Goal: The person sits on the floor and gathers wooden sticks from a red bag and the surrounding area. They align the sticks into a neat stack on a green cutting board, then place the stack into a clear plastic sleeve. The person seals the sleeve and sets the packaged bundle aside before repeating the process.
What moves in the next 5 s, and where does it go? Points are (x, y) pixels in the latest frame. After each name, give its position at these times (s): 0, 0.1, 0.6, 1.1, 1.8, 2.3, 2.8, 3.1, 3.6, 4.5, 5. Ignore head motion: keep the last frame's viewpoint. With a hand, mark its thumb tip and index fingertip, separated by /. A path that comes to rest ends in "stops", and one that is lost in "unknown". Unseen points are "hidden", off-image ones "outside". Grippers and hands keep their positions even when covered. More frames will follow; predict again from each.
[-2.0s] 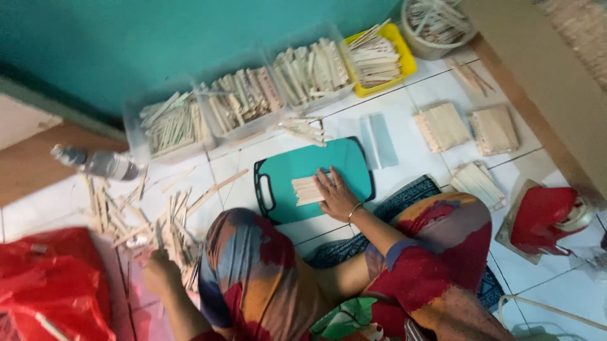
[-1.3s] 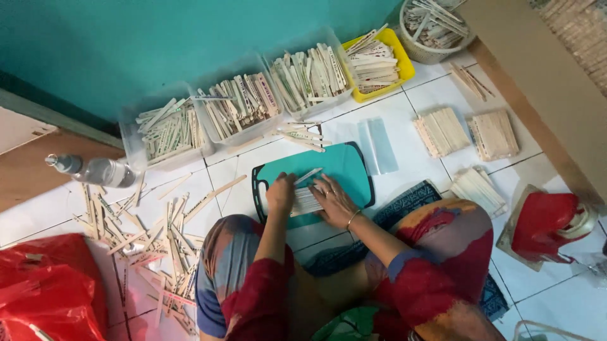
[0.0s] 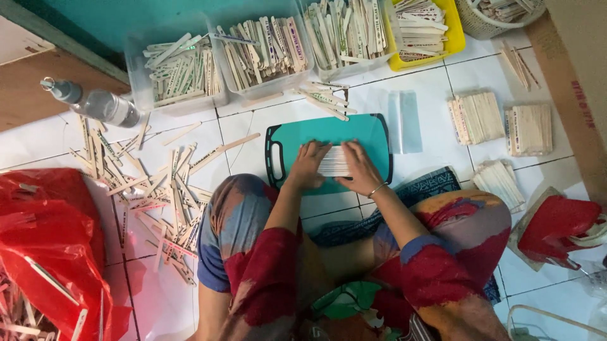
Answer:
stack of wooden sticks: (334, 162) (336, 161) (337, 166) (323, 157) (324, 154) (348, 138) (328, 179) (325, 178) (331, 171) (337, 157) (328, 161)
clear plastic sleeve: hidden hidden hidden hidden (293, 130) (281, 136) (291, 133) (294, 133) (304, 138) (304, 141) (320, 156)
left hand: (323, 180)/(332, 145) (327, 179)/(333, 143) (341, 166)/(341, 137) (365, 149)/(366, 146) (285, 141)/(291, 137) (300, 157)/(300, 159) (303, 153)/(305, 157) (303, 155)/(307, 155) (311, 160)/(317, 157) (312, 167)/(316, 158) (309, 163)/(319, 151)
right hand: (336, 178)/(340, 142) (336, 178)/(344, 138) (333, 179)/(331, 152) (332, 172)/(328, 152) (326, 174)/(322, 146) (348, 157)/(351, 129) (337, 194)/(323, 168) (334, 192)/(320, 166) (338, 188)/(326, 160) (338, 176)/(335, 149) (337, 177)/(328, 152)

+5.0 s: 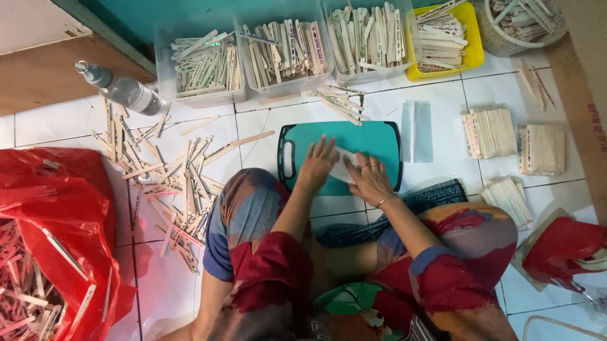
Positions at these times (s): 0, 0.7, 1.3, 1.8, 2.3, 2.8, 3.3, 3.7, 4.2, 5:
stack of wooden sticks: (343, 166) (324, 167) (341, 159) (339, 159) (341, 160) (339, 159) (337, 158) (337, 162) (332, 163) (333, 165)
clear plastic sleeve: (336, 161) (324, 167) (341, 159) (340, 159) (342, 160) (341, 159) (339, 158) (340, 162) (334, 164) (335, 166)
left hand: (325, 167)/(336, 156) (341, 183)/(345, 161) (351, 180)/(349, 147) (349, 179)/(352, 149) (353, 182)/(355, 151) (350, 175)/(355, 151) (353, 180)/(357, 153) (347, 180)/(349, 152) (336, 184)/(338, 149) (337, 186)/(340, 151)
right hand: (351, 183)/(345, 157) (350, 175)/(352, 161) (366, 161)/(367, 159) (365, 158)/(369, 152) (368, 154)/(374, 143) (372, 156)/(369, 155) (368, 159)/(368, 156) (382, 155)/(385, 149) (511, 188)/(505, 177) (388, 194)/(390, 189)

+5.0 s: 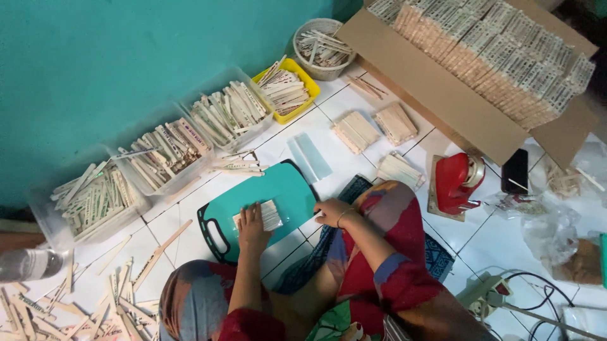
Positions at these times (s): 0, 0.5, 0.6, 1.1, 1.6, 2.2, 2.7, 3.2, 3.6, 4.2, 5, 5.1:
stack of wooden sticks: (258, 219) (257, 218) (258, 218) (261, 219) (264, 219) (263, 219) (261, 219) (263, 217) (264, 217) (260, 210) (258, 205) (259, 205)
clear plastic sleeve: (261, 219) (260, 218) (261, 218) (263, 219) (265, 219) (264, 218) (263, 218) (264, 216) (266, 216) (262, 209) (261, 204) (261, 204)
printed wooden stick: hidden hidden hidden hidden hidden (218, 185) (202, 200) stops
thin wooden stick: hidden hidden hidden hidden hidden hidden hidden hidden (236, 185) (270, 177) (289, 201) (287, 203)
left hand: (272, 234)/(258, 205) (262, 232)/(258, 204) (262, 234)/(258, 205) (265, 227)/(262, 206) (263, 228)/(265, 207) (263, 230)/(264, 205) (263, 229)/(263, 205) (265, 227)/(263, 203) (267, 225)/(265, 204) (262, 216)/(262, 197) (273, 215)/(262, 193) (273, 215)/(262, 193)
right hand: (315, 216)/(316, 211) (314, 213)/(315, 207) (315, 215)/(316, 208) (291, 194)/(289, 190) (258, 170)/(255, 166) (241, 182)/(234, 179) (245, 166)/(241, 165) (247, 169)/(244, 166) (235, 193)/(232, 189) (279, 181)/(273, 177) (306, 186)/(302, 189) (303, 190)/(298, 193)

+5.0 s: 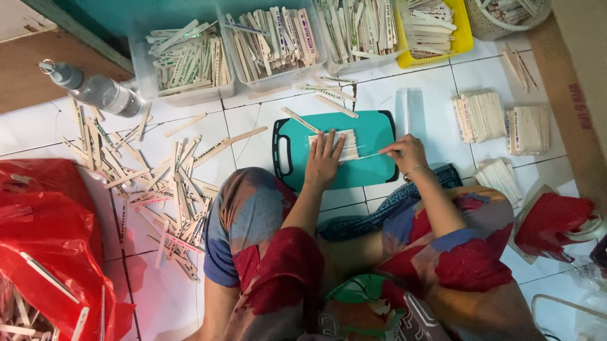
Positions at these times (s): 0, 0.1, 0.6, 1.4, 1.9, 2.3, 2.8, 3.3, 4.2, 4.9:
stack of wooden sticks: (333, 146) (333, 146) (332, 147) (332, 154) (331, 154) (334, 158) (333, 157) (332, 158) (328, 161) (328, 161)
clear plastic sleeve: (336, 146) (336, 146) (334, 147) (333, 154) (334, 154) (336, 158) (335, 157) stops
printed wooden stick: (301, 120) (301, 120) (301, 120) (344, 116) (371, 158) (366, 145) hidden hidden hidden hidden
left hand: (341, 163)/(344, 136) (342, 162)/(344, 136) (344, 166)/(347, 139) (347, 173)/(345, 139) (351, 173)/(344, 137) (351, 179)/(347, 142) (351, 176)/(350, 143) (349, 166)/(352, 145) (299, 140)/(289, 126) (178, 209)/(163, 200)
right hand: (388, 150)/(382, 151) (383, 152)/(376, 153) (358, 156)/(358, 146) (351, 117)/(348, 112) (374, 165)/(372, 156) (367, 147)/(370, 147) (357, 153)/(358, 139) (356, 153)/(361, 140) (353, 165)/(361, 151) (350, 163)/(355, 153)

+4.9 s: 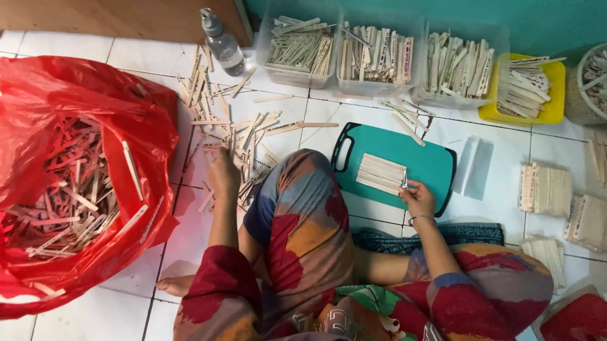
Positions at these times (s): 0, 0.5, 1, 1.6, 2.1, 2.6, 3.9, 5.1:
pale wooden stick: hidden (308, 139) (392, 168) (426, 174) (414, 190) (417, 189) (412, 193) hidden
left hand: (235, 166)/(227, 154) (319, 140)/(295, 101) (391, 162)/(380, 153) (396, 180)/(394, 161) (390, 179)/(388, 156) (390, 182)/(388, 156) (390, 182)/(391, 159) (326, 130)/(329, 121)
right hand: (399, 188)/(407, 181) (413, 179)/(416, 174) (410, 181)/(404, 171) (431, 178)/(428, 176) (413, 186)/(411, 186) (412, 190)/(410, 186) (425, 197)/(428, 192) (401, 191)/(413, 181)

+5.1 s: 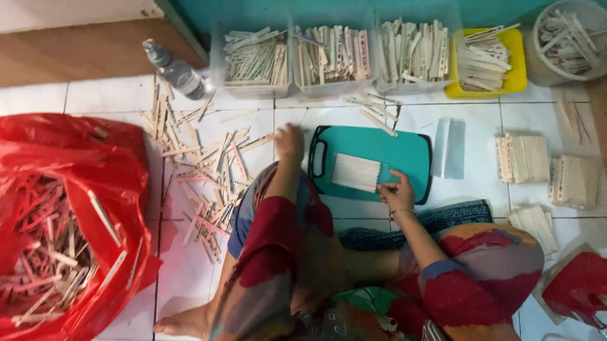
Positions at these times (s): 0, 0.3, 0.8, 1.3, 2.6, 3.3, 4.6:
stack of wooden sticks: (356, 172) (356, 172) (352, 171) (366, 188) (357, 171) stops
clear plastic sleeve: (358, 173) (358, 173) (354, 171) (365, 185) (358, 172) stops
plain wooden stick: hidden hidden (398, 163) (401, 166) (386, 182) (386, 185) (379, 185)
left hand: (297, 136)/(298, 127) (295, 143)/(295, 134) (371, 186)/(377, 159) (376, 175)/(371, 167) (367, 177)/(366, 159) (369, 177)/(366, 155) (367, 182)/(369, 157)
right hand: (380, 185)/(390, 172) (384, 181)/(388, 172) (393, 170)/(390, 169) (384, 175)/(387, 174) (383, 183)/(384, 179) (384, 186)/(385, 182) (383, 185)/(380, 186)

